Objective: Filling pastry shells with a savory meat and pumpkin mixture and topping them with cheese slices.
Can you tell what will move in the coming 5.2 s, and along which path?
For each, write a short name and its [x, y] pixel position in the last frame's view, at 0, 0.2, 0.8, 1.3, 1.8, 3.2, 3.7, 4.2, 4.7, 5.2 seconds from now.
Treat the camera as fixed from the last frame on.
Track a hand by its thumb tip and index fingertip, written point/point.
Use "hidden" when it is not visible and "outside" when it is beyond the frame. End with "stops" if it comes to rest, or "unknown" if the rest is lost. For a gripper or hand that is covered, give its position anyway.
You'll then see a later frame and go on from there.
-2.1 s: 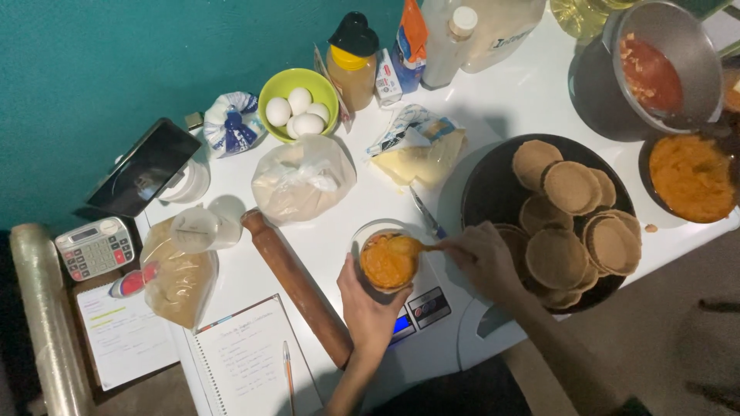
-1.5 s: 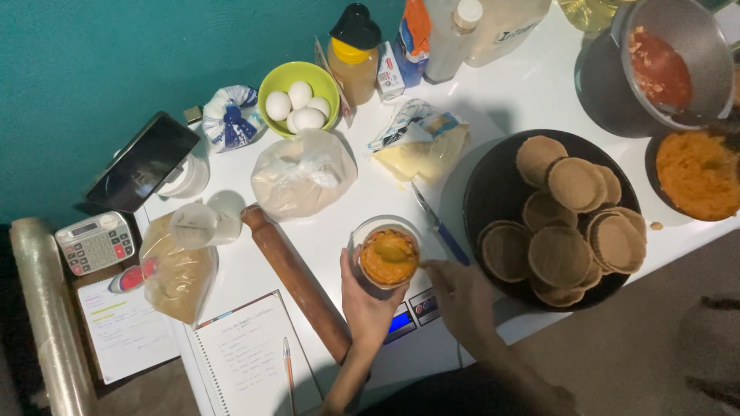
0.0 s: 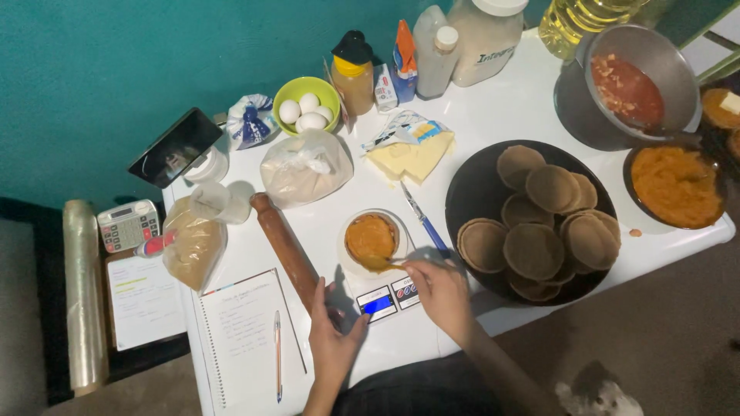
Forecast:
metal spoon coated in pumpkin: [404, 267] [403, 241] [412, 235] [402, 215] [427, 258] hidden outside [735, 214] [719, 218] [719, 218]
left hand: [368, 318]/[318, 278] [366, 338]/[330, 304] [365, 340]/[350, 311] [365, 325]/[357, 302] [375, 328]/[371, 307] unknown
right hand: [411, 264]/[407, 260] [409, 247]/[407, 243] [415, 237]/[411, 233] [400, 225]/[396, 219] [442, 254]/[434, 254] unknown

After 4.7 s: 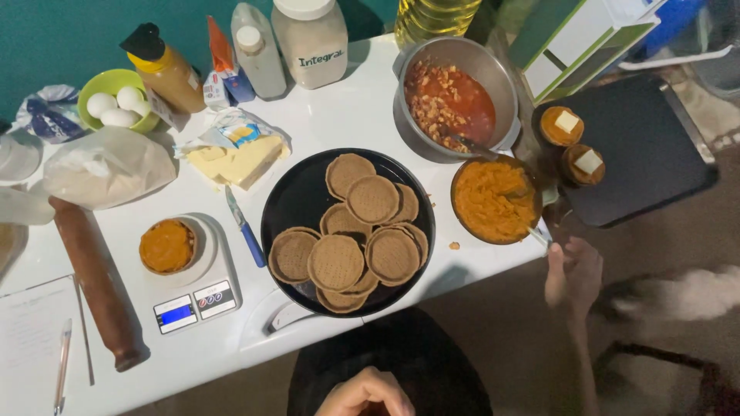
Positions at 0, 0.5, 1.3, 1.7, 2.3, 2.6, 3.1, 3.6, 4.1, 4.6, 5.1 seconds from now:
blue-handled knife: [244, 226] [244, 226] [244, 226] [244, 226] [236, 222] [237, 205] [247, 191] [249, 189] [245, 186] stops
left hand: outside/[396, 413] [373, 367]/[374, 358] [412, 347]/[400, 333] [295, 381]/[302, 354] [138, 388]/[155, 362] [165, 281]/[179, 248] [249, 204]/[238, 186] [249, 201]/[237, 182] stops
right hand: [557, 245]/[574, 240] [493, 182]/[514, 176] [431, 187]/[426, 167] [270, 238]/[272, 225] [239, 242]/[259, 239] [250, 222]/[265, 222] [275, 220]/[256, 195] [277, 218]/[259, 193] [275, 216]/[255, 193] stops

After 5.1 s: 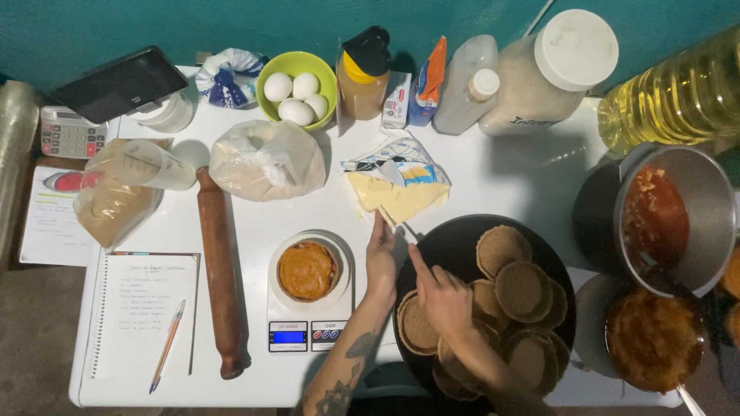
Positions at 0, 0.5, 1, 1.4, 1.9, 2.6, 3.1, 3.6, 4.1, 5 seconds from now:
blue-handled knife: [406, 233] [404, 241] [401, 241] [404, 239] [404, 251] [407, 254] [401, 256] [410, 259] [390, 277] [390, 252]
square cheese slice: hidden hidden hidden hidden hidden hidden [379, 228] [372, 229] [337, 277] [203, 340]
left hand: [391, 238]/[380, 213] [393, 240]/[380, 213] [392, 241]/[379, 215] [392, 242]/[381, 214] [391, 243]/[380, 215] [383, 243]/[373, 219] [383, 248]/[374, 218] [376, 238]/[373, 229] [337, 291]/[336, 287] [198, 358]/[198, 334]
right hand: [423, 273]/[413, 245] [426, 281]/[409, 246] [422, 280]/[406, 244] [418, 274]/[412, 239] [421, 284]/[412, 252] [430, 285]/[414, 257] [416, 285]/[405, 260] [423, 299]/[410, 270] [389, 296]/[397, 293] [347, 328]/[372, 307]

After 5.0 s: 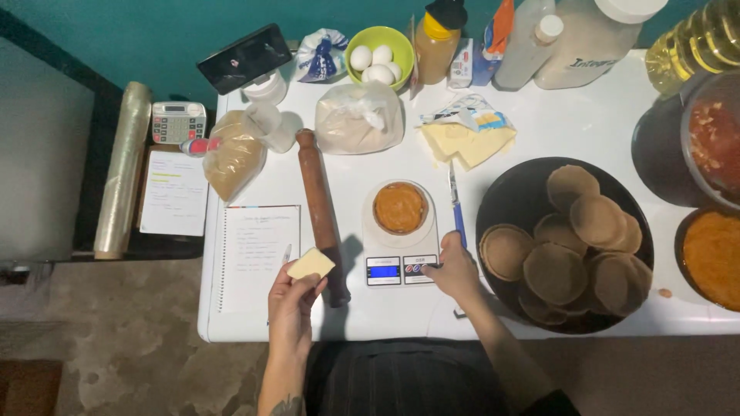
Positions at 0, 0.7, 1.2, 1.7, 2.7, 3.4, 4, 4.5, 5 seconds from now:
pumpkin-filled pastry shell: [399, 208] [399, 208] [399, 208] [399, 208] [399, 208] [440, 223] outside outside outside
square cheese slice: [311, 266] [339, 240] [395, 208] [396, 208] [396, 208] [436, 223] outside outside outside
left hand: [311, 277]/[308, 259] [342, 248]/[336, 237] [397, 214]/[389, 203] [377, 196]/[366, 187] [334, 200]/[347, 194] [395, 202]/[408, 211] [726, 256]/[711, 256] outside outside
right hand: [423, 269]/[445, 247] [441, 285]/[465, 262] [437, 291]/[465, 270] [442, 288]/[469, 262] [440, 225]/[445, 208] [477, 212]/[461, 219] outside outside outside

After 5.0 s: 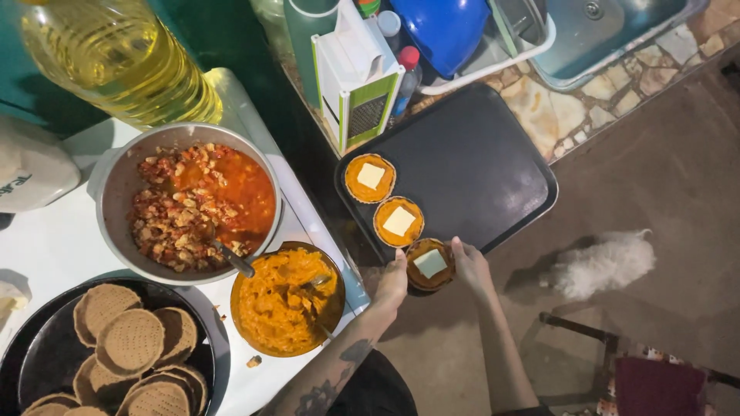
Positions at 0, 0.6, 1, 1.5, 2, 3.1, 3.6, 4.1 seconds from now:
brown pastry shell: [49, 409] [49, 409] [49, 409] [49, 409] [49, 409] outside outside outside
left hand: [398, 253]/[399, 263] [336, 271]/[358, 268] [281, 307]/[318, 298] [202, 379]/[252, 353] outside outside outside outside
right hand: [456, 237]/[446, 247] [492, 256]/[480, 254] [482, 251]/[468, 258] [527, 251]/[549, 251] [187, 363]/[191, 357] outside outside outside

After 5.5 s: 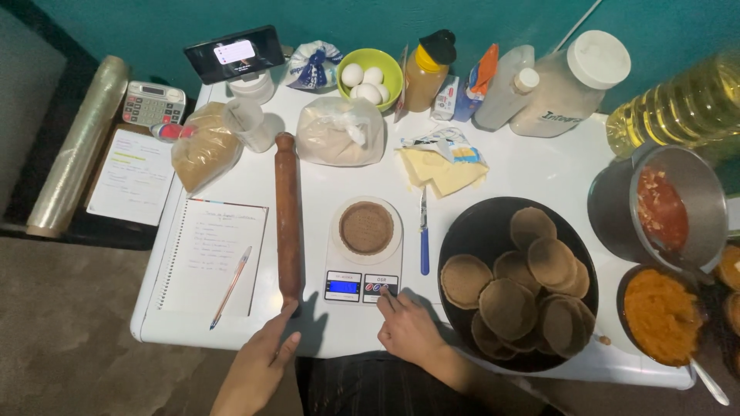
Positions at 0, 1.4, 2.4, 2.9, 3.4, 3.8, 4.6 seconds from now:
brown pastry shell: [365, 228] [365, 228] [455, 269] [515, 261] [605, 236] [610, 235] [672, 217]
metal serving spoon for meat sauce: [681, 264] [681, 264] [651, 257] [652, 228] [642, 235] [630, 226] [703, 230]
left hand: [298, 329]/[290, 307] [318, 253]/[322, 241] [452, 291]/[436, 268] [514, 281]/[503, 262] [591, 235]/[569, 211] [586, 225]/[577, 207] [642, 201]/[648, 202]
right hand: [390, 325]/[384, 301] [428, 359]/[427, 352] [658, 260]/[663, 261] [671, 239]/[667, 237] [658, 239]/[649, 234] [647, 231]/[638, 227] [724, 254]/[731, 238]

